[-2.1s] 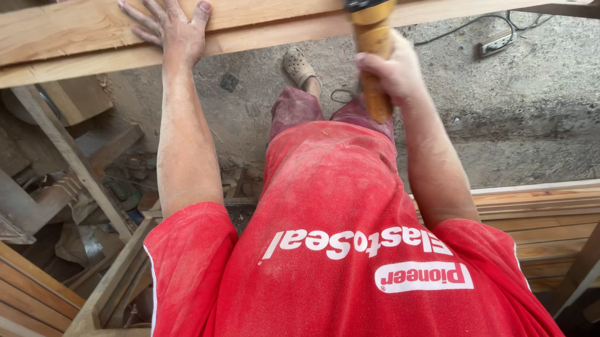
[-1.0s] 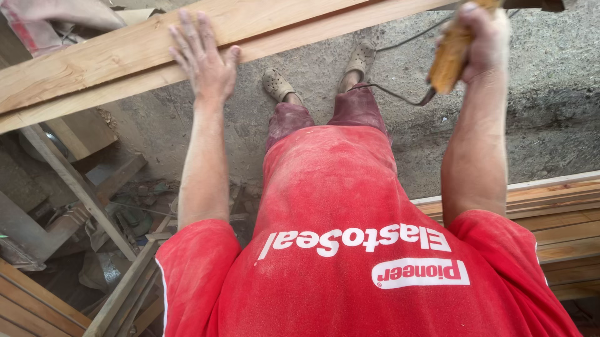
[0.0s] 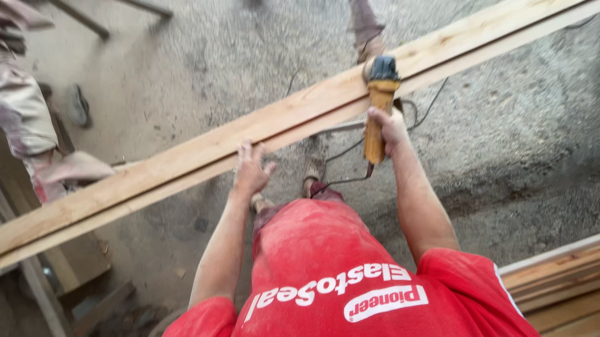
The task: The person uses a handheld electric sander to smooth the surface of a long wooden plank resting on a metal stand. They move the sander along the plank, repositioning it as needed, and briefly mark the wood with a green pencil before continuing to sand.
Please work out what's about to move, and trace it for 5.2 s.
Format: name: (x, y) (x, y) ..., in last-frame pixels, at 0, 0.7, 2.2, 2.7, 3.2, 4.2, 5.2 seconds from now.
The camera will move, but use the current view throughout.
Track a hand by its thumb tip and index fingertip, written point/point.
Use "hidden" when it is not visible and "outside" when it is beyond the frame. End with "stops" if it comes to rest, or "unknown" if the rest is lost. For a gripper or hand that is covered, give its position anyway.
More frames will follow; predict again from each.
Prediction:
yellow and black corded electric sander: (380, 103) (283, 121) (373, 122) (300, 110) (265, 41) (256, 26) (302, 104)
left hand: (276, 164)/(262, 141) (311, 185)/(311, 169) (279, 147)/(264, 123) (293, 160)/(304, 129) (248, 68)/(245, 51) (236, 59)/(235, 47) (299, 148)/(304, 124)
right hand: (370, 110)/(371, 108) (280, 133)/(282, 128) (361, 139)/(361, 120) (292, 144)/(281, 109) (370, 225)/(375, 224) (327, 216)/(333, 212) (303, 142)/(289, 111)

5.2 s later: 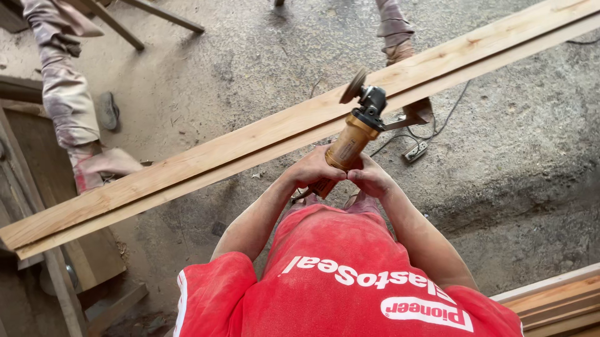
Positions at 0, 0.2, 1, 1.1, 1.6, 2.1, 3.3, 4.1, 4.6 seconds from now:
yellow and black corded electric sander: (351, 140) (356, 139) (341, 132) (341, 137) (343, 128) (341, 125) (289, 115) (340, 115) (346, 120)
left hand: (344, 179)/(349, 158) (345, 176)/(351, 158) (335, 188)/(327, 161) (333, 190)/(321, 159) (336, 180)/(330, 160) (334, 165)/(333, 142) (289, 147)/(285, 130) (319, 155)/(328, 122) (320, 158)/(327, 133)
right hand: (348, 174)/(336, 146) (343, 164)/(329, 142) (327, 167)/(322, 142) (327, 166)/(322, 144) (329, 158)/(324, 135) (329, 156)/(324, 127) outside (322, 147)/(310, 117) (327, 144)/(323, 114)

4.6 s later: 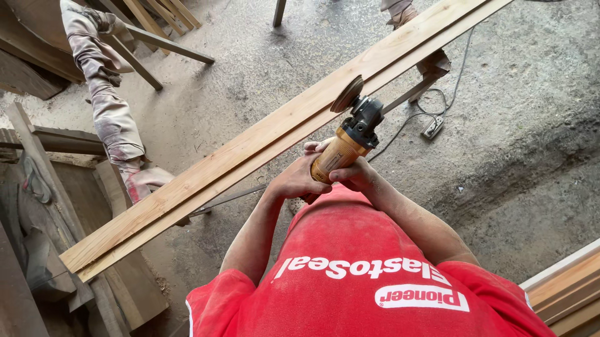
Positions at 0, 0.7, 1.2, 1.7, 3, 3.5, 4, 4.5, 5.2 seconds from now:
yellow and black corded electric sander: (344, 147) (342, 127) (396, 120) (446, 157) (436, 161) (439, 167) (347, 206) (308, 211) (312, 197)
left hand: (327, 189)/(329, 161) (339, 178)/(331, 144) (280, 161)/(261, 137) (276, 169)/(268, 142) (277, 241)/(266, 231) (290, 202)/(270, 182) (361, 271)/(365, 248) (334, 266)/(332, 245) (170, 256)/(151, 265)
right hand: (332, 177)/(320, 147) (324, 165)/(320, 135) (376, 146)/(378, 122) (429, 169)/(429, 156) (429, 172)/(421, 162) (430, 182)/(424, 168) (347, 219)/(339, 204) (314, 223)/(306, 207) (310, 220)/(308, 204)

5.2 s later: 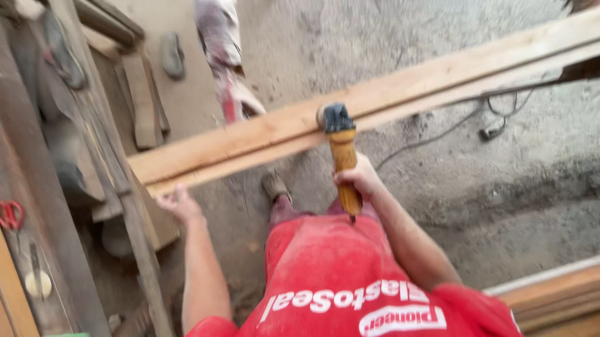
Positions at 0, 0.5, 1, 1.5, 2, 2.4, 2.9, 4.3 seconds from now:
yellow and black corded electric sander: (343, 157) (353, 158) (347, 148) (411, 136) (366, 130) (438, 125) (382, 136) (469, 137)
left hand: (180, 186)/(159, 190) (177, 153)/(180, 155) (235, 122)/(206, 108) (254, 118)/(240, 117) stops
right hand: (337, 180)/(336, 164) (345, 182)/(346, 165) (339, 171)/(339, 154) (401, 144)/(401, 136) (357, 141)/(360, 134) (433, 119)/(432, 117) (376, 150)/(377, 142) (469, 125)/(468, 122)

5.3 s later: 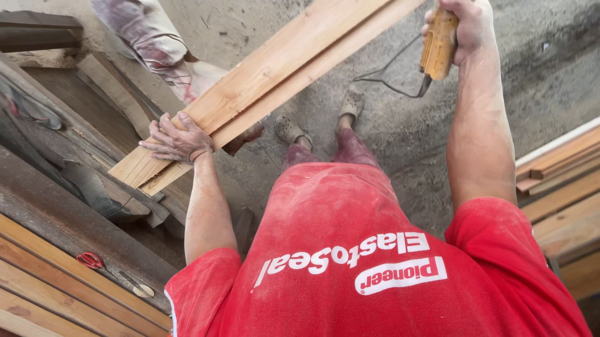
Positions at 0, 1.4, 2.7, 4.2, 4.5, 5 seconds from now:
yellow and black corded electric sander: (444, 21) (350, 57) (344, 73) (298, 67) (306, 77) (257, 120)
left hand: (183, 115)/(171, 118) outside (230, 97)/(197, 78) (206, 122)/(165, 119) (212, 130)/(182, 132) (216, 138)/(203, 131)
right hand: (443, 5)/outside (341, 77)/(341, 68) (344, 98)/(347, 78) (297, 90)/(295, 80) (308, 95)/(312, 89) (265, 140)/(264, 126)

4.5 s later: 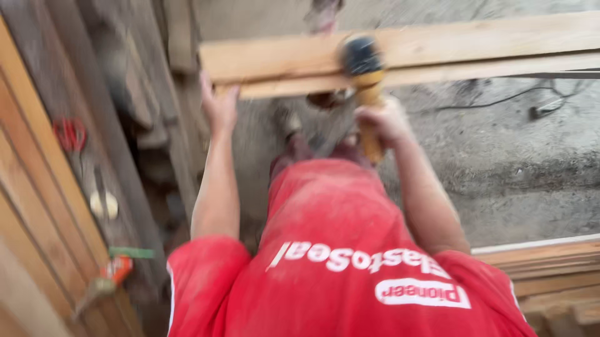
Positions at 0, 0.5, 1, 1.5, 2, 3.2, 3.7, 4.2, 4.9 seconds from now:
yellow and black corded electric sander: (367, 94) (307, 104) (250, 94) (244, 94) (295, 85) (437, 75) (458, 83) (430, 95) (469, 88)
left hand: (237, 84)/(203, 65) (235, 93)/(221, 79) (227, 93)/(220, 78) (230, 95)/(217, 76) (227, 92)/(219, 77) (279, 58)/(255, 24) (276, 51)/(252, 13) (276, 46)/(251, 11) (257, 51)/(231, 19)
right hand: (361, 109)/(363, 107) (305, 125)/(307, 112) (249, 116)/(253, 101) (242, 114)/(247, 100) (288, 103)/(293, 92) (428, 79)/(428, 76) (453, 81)/(450, 77) (419, 104)/(417, 97) (459, 93)/(456, 88)

